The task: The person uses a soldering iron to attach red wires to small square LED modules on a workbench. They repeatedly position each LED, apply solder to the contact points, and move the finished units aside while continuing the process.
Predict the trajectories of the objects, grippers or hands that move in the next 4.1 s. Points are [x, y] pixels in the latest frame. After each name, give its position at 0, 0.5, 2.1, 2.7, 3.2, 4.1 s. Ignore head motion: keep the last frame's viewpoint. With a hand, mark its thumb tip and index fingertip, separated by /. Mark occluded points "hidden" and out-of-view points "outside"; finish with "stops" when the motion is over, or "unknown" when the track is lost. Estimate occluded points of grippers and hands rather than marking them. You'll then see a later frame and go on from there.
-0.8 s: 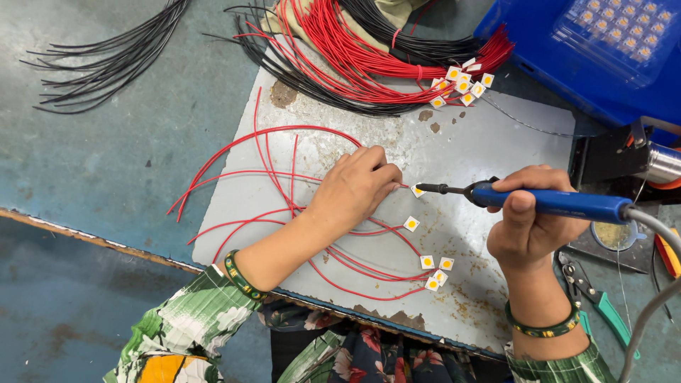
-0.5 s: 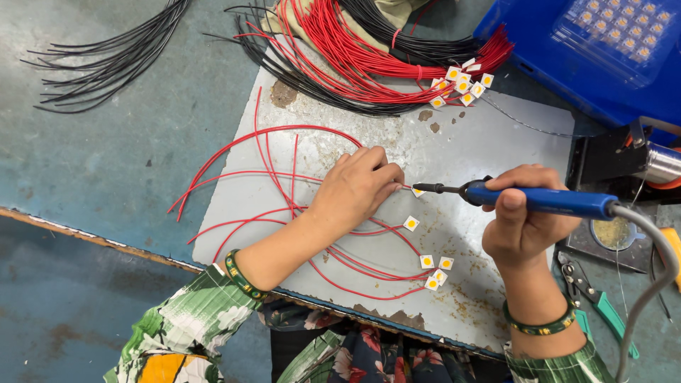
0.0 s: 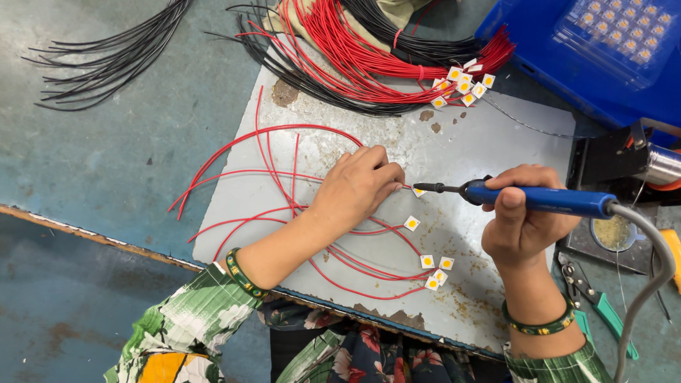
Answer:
blue soldering iron: [519, 197] [522, 197] [512, 199] [514, 197] [540, 197] outside
right hand: [508, 190]/[500, 183] [510, 190]/[503, 182] [503, 193]/[498, 187] [501, 184]/[494, 185] [533, 193]/[520, 183] outside

